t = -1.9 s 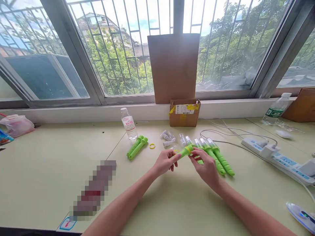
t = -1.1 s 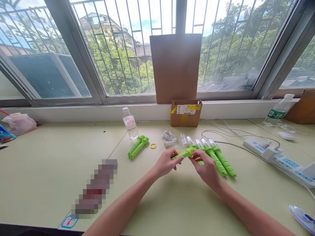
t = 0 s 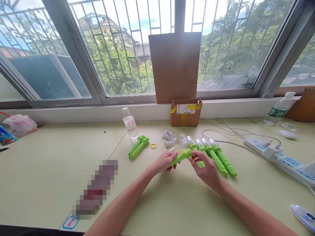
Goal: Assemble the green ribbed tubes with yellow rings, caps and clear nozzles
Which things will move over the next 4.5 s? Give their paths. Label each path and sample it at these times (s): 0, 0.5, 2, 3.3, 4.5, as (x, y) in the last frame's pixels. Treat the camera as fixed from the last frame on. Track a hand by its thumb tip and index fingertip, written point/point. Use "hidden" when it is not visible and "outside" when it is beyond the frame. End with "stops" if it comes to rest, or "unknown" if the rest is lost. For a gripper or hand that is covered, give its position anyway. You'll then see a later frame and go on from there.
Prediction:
green ribbed tube: (180, 158) hidden (164, 145) (166, 148) (177, 164)
yellow ring: (186, 154) hidden (167, 143) (169, 147) (181, 166)
white translucent nozzle: (170, 144) (170, 144) hidden hidden (185, 151)
right hand: (191, 159)/(190, 154) (190, 159)/(190, 155) (193, 157)/(190, 154) (193, 157)/(190, 155) (191, 157)/(191, 144)

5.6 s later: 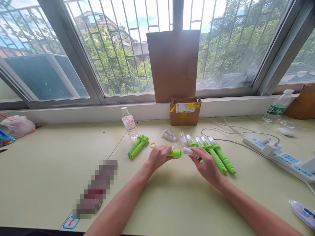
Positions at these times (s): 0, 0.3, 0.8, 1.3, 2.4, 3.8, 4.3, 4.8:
green ribbed tube: (171, 153) (172, 155) (174, 158) (175, 160) (166, 147) (171, 154) stops
yellow ring: (176, 153) (177, 155) (180, 159) (181, 161) (167, 144) (173, 151) stops
white translucent nozzle: (190, 151) (185, 155) (186, 160) (188, 162) (173, 138) (174, 143) (181, 149) (182, 154)
clear plastic cap: (172, 150) (172, 150) (172, 150) (172, 150) (172, 150) (183, 157) (199, 150) (197, 155)
left hand: (177, 157)/(168, 154) (174, 157)/(169, 155) (177, 161)/(172, 158) (174, 160)/(173, 159) (172, 149)/(168, 150) (183, 156)/(180, 154) (171, 154)/(170, 157) (167, 156)/(168, 157)
right hand: (190, 156)/(188, 151) (188, 160)/(185, 155) (187, 164)/(183, 159) (187, 162)/(188, 167) (181, 177)/(175, 158) (185, 163)/(183, 149) (197, 156)/(205, 144) (194, 159)/(204, 153)

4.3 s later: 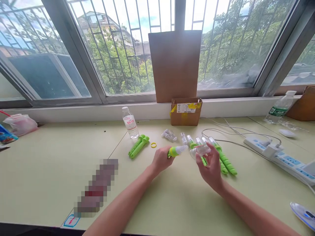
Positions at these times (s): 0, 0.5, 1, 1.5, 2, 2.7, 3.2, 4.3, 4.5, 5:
green ribbed tube: (170, 153) (169, 154) (173, 159) (176, 158) (175, 157) (176, 154) (177, 153) stops
yellow ring: (173, 151) (174, 153) (179, 161) (182, 161) (184, 162) (185, 160) (187, 159) stops
white translucent nozzle: (181, 149) (182, 154) (187, 165) (189, 164) (190, 165) (190, 164) (192, 163) stops
clear plastic cap: (200, 151) (197, 156) (189, 165) (191, 165) (192, 167) (191, 164) (193, 164) stops
left hand: (172, 155)/(170, 157) (167, 156)/(168, 157) (172, 159)/(174, 159) (173, 161)/(179, 159) (177, 159)/(184, 156) (176, 158)/(186, 153) (172, 142)/(168, 143) (171, 141)/(170, 143) stops
right hand: (197, 156)/(206, 144) (195, 160)/(205, 154) (183, 169)/(182, 159) (186, 167)/(183, 158) (185, 168)/(184, 160) (185, 165)/(184, 159) (185, 163)/(185, 158) (186, 163)/(187, 161) (186, 163)/(186, 160) (187, 162)/(186, 158)

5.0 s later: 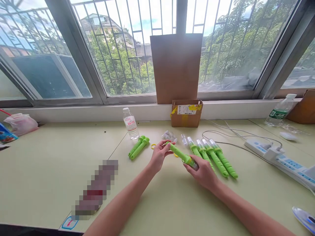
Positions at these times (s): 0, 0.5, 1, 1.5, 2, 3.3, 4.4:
clear plastic cap: (195, 165) (195, 165) (194, 165) (194, 166) (194, 167) (194, 167) (192, 171)
left hand: (171, 143)/(172, 142) (172, 144)/(171, 143) (172, 145)/(171, 143) (172, 145)/(171, 143) (175, 147)/(173, 146) (177, 148)/(172, 149) (176, 150)/(172, 147)
right hand: (187, 164)/(186, 160) (187, 165)/(187, 159) (187, 165)/(187, 159) (187, 165)/(187, 160) (186, 166)/(187, 161) (186, 167)/(189, 167) (184, 164)/(189, 173)

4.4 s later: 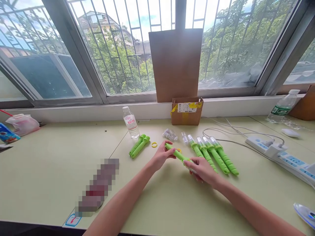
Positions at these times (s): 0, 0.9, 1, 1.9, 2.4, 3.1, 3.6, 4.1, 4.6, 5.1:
green ribbed tube: (178, 155) (177, 162) (176, 166) (178, 166) stops
yellow ring: (186, 161) (186, 165) (185, 167) stops
left hand: (177, 148)/(172, 145) (177, 154)/(171, 160) (178, 161)/(168, 167) (177, 158)/(170, 168) (176, 160)/(171, 165) (177, 158)/(169, 171) (177, 158)/(172, 167) (176, 158)/(171, 162) (175, 158)/(170, 168) (178, 158)/(172, 167)
right hand: (185, 162)/(190, 171) (184, 170)/(186, 165) (185, 171)/(185, 166) (185, 173)/(189, 168) (185, 171)/(195, 173) (185, 169)/(184, 163) (184, 172)/(189, 168) (183, 169)/(193, 175) (183, 171)/(187, 168) (183, 173)/(189, 170)

